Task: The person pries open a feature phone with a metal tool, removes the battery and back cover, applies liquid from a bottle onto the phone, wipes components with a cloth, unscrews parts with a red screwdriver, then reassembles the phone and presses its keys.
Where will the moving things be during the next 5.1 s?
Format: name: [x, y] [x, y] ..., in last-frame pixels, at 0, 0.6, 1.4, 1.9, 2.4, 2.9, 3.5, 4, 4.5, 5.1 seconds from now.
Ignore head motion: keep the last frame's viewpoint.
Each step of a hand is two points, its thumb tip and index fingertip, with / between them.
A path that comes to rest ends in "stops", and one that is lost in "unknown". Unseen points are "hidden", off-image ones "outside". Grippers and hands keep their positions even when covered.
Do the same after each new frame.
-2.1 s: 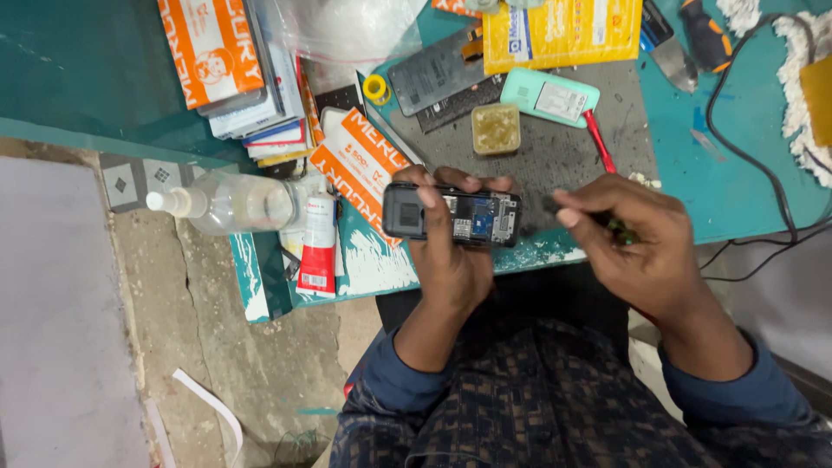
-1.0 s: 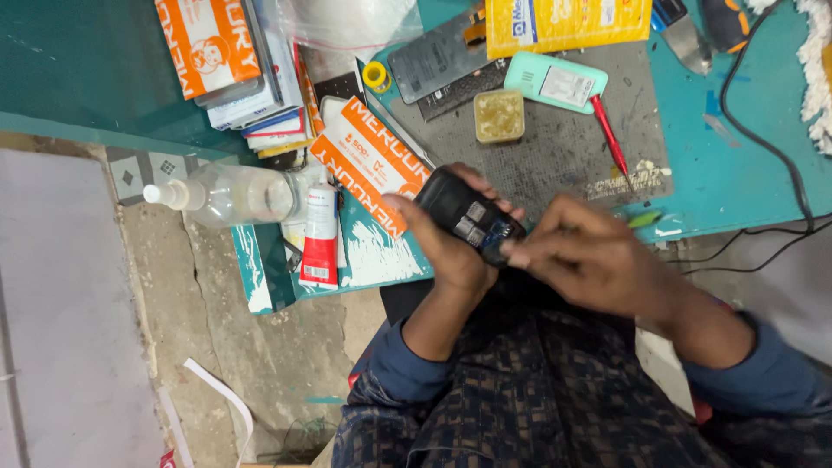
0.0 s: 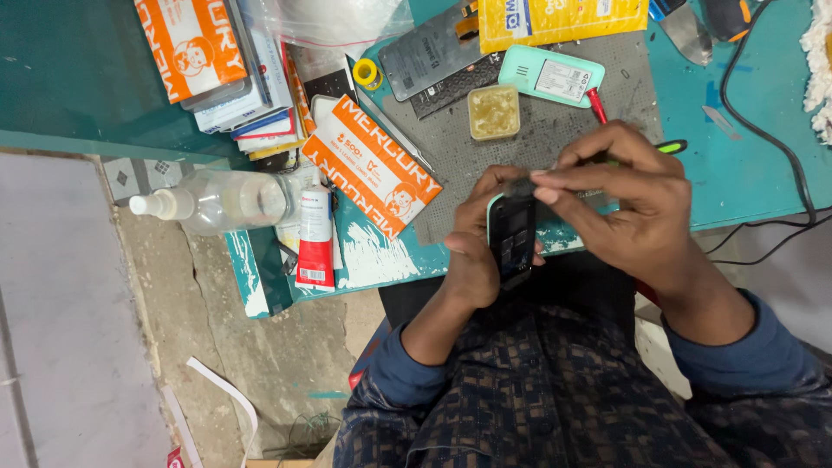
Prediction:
black feature phone: [512, 237] [448, 223] [490, 207] [504, 174] [513, 177] [506, 193] [419, 207] [487, 227] [483, 217] [460, 207]
green and black toothbrush: [605, 165] [670, 153] [658, 119] stops
phone battery with white label: [562, 79] [562, 79] [562, 79] [562, 79] [559, 81] [604, 105] [607, 162] [488, 228] [489, 230] [469, 218]
left hand: [448, 242]/[541, 196] [381, 204]/[448, 185] [447, 198]/[446, 177] [487, 222]/[444, 185] [493, 196]/[478, 141] [497, 209]/[479, 188] [381, 185]/[398, 151] [412, 217]/[494, 162] [422, 221]/[487, 157] [467, 184]/[464, 147]
right hand: [540, 193]/[541, 172] [633, 136]/[631, 122] [512, 242]/[524, 207] [551, 165]/[560, 146] [562, 98]/[571, 67] [578, 106]/[597, 98] [585, 167]/[609, 154] [516, 255]/[492, 237] [517, 266]/[490, 244] [556, 100]/[568, 59]

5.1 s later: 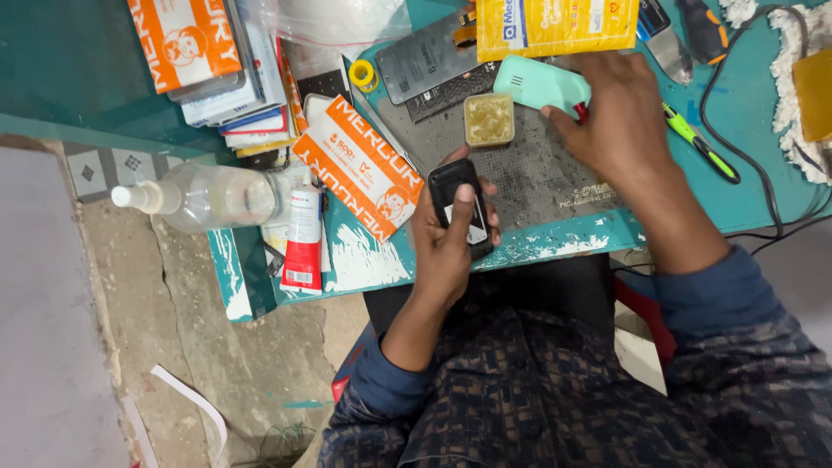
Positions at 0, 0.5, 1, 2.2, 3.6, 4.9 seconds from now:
black feature phone: [460, 209] [449, 207] [459, 198] [467, 207] [471, 183] [453, 216]
mint green phone back cover: [543, 87] [594, 56] [466, 201] [470, 205] [471, 182] hidden
left hand: [468, 186]/[463, 150] [394, 184]/[450, 156] [407, 176]/[458, 140] [423, 169]/[493, 166] [459, 143]/[480, 139] [391, 161]/[421, 202]
right hand: [553, 109]/[566, 70] [621, 83]/[607, 52] [471, 251]/[457, 206] [477, 260]/[472, 207] [505, 204]/[498, 175] [497, 223]/[474, 217]

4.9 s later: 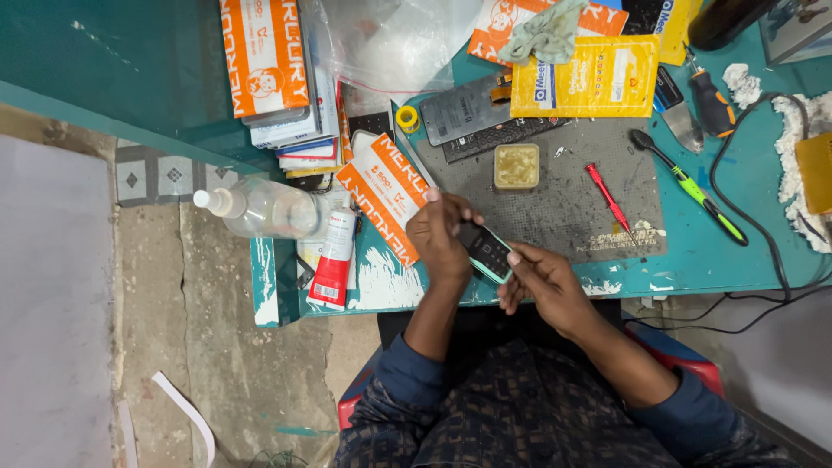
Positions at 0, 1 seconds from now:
black feature phone: [478, 247] [434, 219]
left hand: [430, 192]/[451, 231] [468, 248]/[412, 184]
right hand: [517, 258]/[496, 252] [586, 268]/[578, 248]

